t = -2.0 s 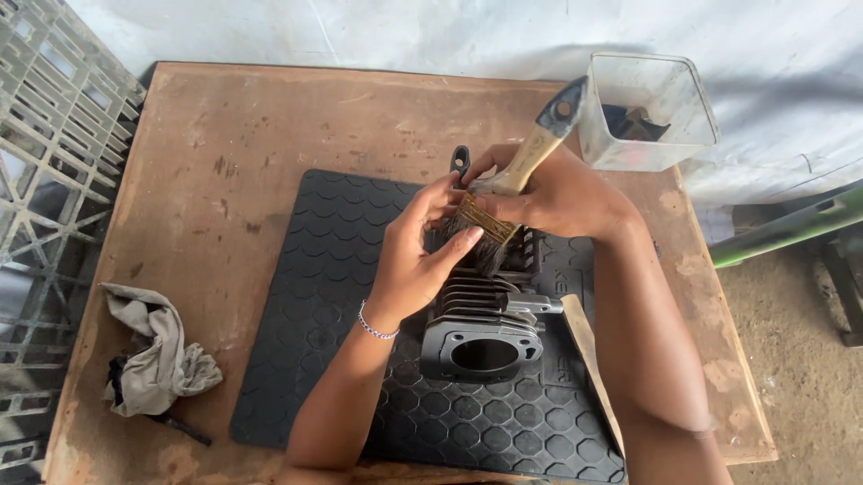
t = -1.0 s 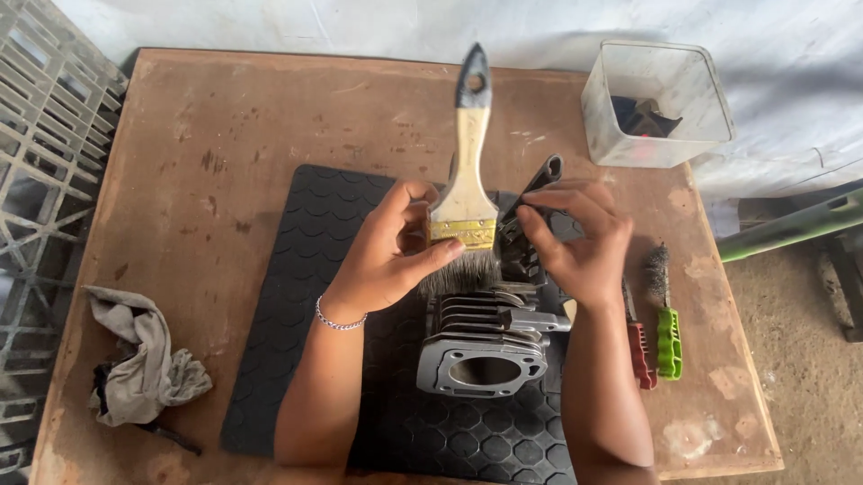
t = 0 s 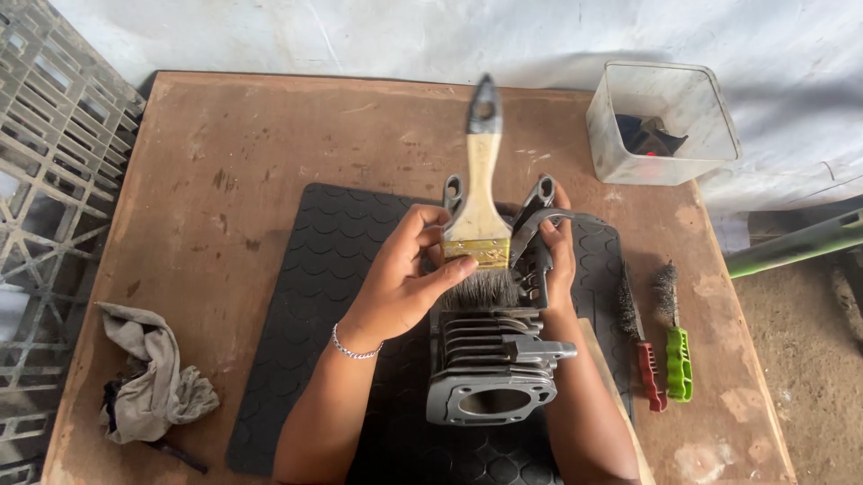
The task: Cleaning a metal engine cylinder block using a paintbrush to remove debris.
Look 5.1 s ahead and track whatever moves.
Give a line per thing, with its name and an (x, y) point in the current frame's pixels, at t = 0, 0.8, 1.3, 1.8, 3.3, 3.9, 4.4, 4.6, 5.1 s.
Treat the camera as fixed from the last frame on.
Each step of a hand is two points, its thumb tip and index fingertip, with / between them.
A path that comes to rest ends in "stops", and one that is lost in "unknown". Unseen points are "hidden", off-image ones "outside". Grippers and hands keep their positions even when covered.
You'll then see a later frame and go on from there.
wooden-handled paintbrush: (480, 202) (481, 211) (475, 222) (462, 213) (456, 220) (444, 211) (452, 226) (449, 219) (445, 218)
left hand: (473, 263)/(455, 230) (462, 273)/(453, 231) (466, 295)/(458, 235) (456, 280)/(459, 211) (453, 286)/(452, 211) (447, 284)/(436, 200) (453, 301)/(443, 208) (452, 294)/(440, 200) (450, 290)/(434, 204)
right hand: (555, 228)/(562, 185) (571, 232)/(547, 200) (511, 264)/(509, 261) (514, 250)/(508, 253) (521, 253)/(510, 255) (519, 267)/(507, 256) stops

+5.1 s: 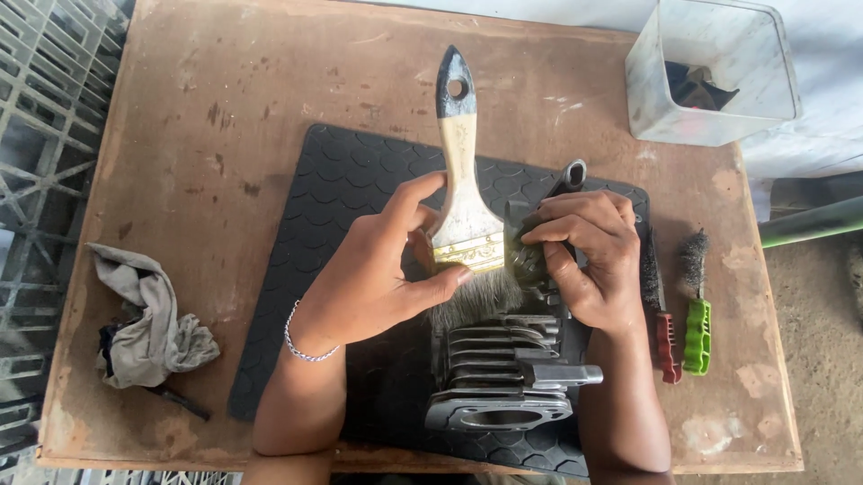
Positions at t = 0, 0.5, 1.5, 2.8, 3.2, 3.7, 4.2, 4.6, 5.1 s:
wooden-handled paintbrush: (462, 198) (483, 238) (476, 214) (484, 250) (484, 250) (470, 207) (480, 248) (479, 261) (462, 205)
left hand: (462, 281)/(450, 181) (466, 328)/(471, 216) (467, 299)/(467, 194) (469, 340)/(472, 211) (475, 344)/(469, 207) (463, 292)/(454, 171) (462, 338)/(475, 215) (457, 360)/(473, 218) (459, 295)/(449, 171)

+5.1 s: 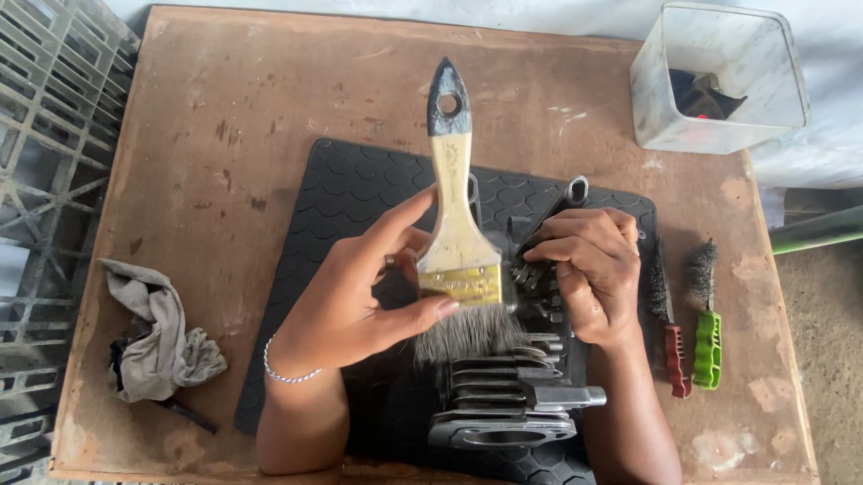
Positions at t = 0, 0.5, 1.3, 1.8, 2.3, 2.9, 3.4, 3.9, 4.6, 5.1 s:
wooden-handled paintbrush: (454, 222) (466, 223) (461, 243) (459, 283) (450, 219) (450, 238) (455, 224) (468, 251) (463, 229) (471, 246)
left hand: (453, 311)/(441, 190) (457, 305)/(457, 200) (453, 320)/(464, 258) (438, 365)/(475, 284) (451, 302)/(463, 227) (453, 321)/(457, 255) (454, 304)/(453, 235) (464, 325)/(460, 254) (462, 302)/(462, 227) (461, 325)/(460, 251)

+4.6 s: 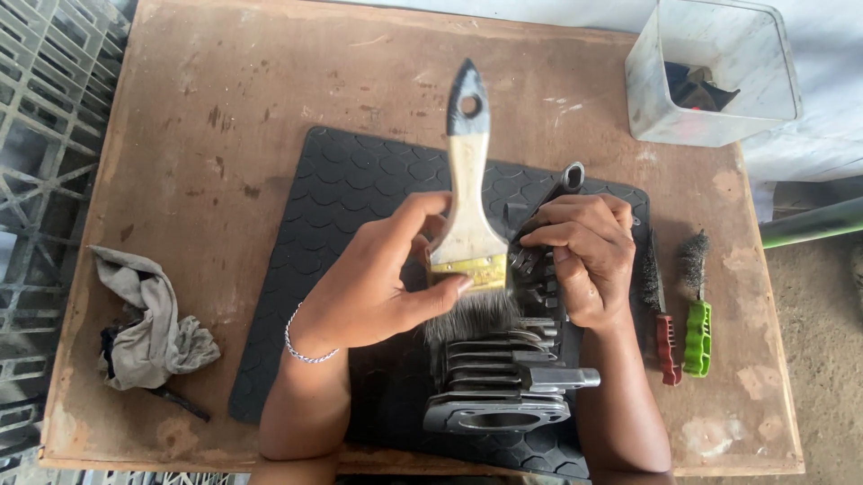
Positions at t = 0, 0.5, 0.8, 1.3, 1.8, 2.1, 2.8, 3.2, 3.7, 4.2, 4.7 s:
wooden-handled paintbrush: (467, 213) (474, 229) (462, 244) (461, 240) (459, 217) (476, 257) (457, 211) (469, 248) (472, 272) (458, 259) (444, 236)
left hand: (464, 286)/(466, 210) (463, 309)/(463, 235) (459, 330)/(474, 249) (458, 326)/(466, 248) (458, 297)/(453, 223) (461, 338)/(468, 261) (456, 286)/(452, 211) (459, 330)/(462, 254) (458, 358)/(467, 276) (452, 348)/(459, 265) (447, 329)/(448, 236)

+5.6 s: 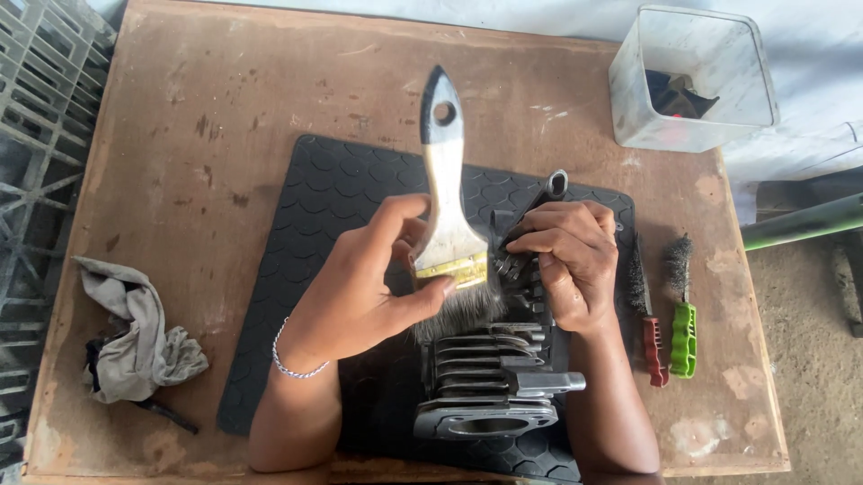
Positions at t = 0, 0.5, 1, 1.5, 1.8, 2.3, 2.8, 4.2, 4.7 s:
wooden-handled paintbrush: (446, 216) (447, 215) (459, 229) (464, 252) (447, 211) (448, 202) (450, 209) (469, 276) (469, 276)
left hand: (450, 291)/(439, 214) (447, 295)/(441, 212) (452, 308)/(451, 228) (451, 335)/(450, 260) (447, 294)/(442, 215) (445, 281)/(435, 204) (448, 290)/(438, 211) (452, 363)/(456, 286) (450, 365)/(458, 290)

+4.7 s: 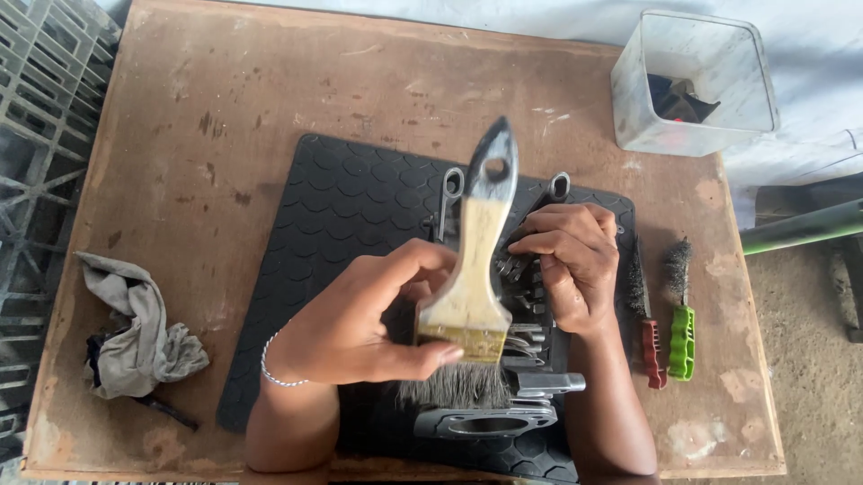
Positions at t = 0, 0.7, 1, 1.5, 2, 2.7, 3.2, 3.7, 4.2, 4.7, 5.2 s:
wooden-handled paintbrush: (473, 273) (457, 222) (440, 173) (475, 240) (454, 223) (449, 187) (462, 183) (470, 207) (472, 210) (452, 148) (470, 181)
finned metal engine cylinder block: (507, 331) (489, 329) stops
left hand: (454, 362)/(462, 287) (449, 298)/(442, 233) (441, 253)/(427, 180) (456, 319)/(457, 253) (447, 307)/(459, 231) (450, 271)/(444, 202) (450, 265)/(445, 191) (452, 287)/(451, 220) (455, 295)/(464, 221) (445, 227)/(429, 165) (450, 256)/(448, 185)

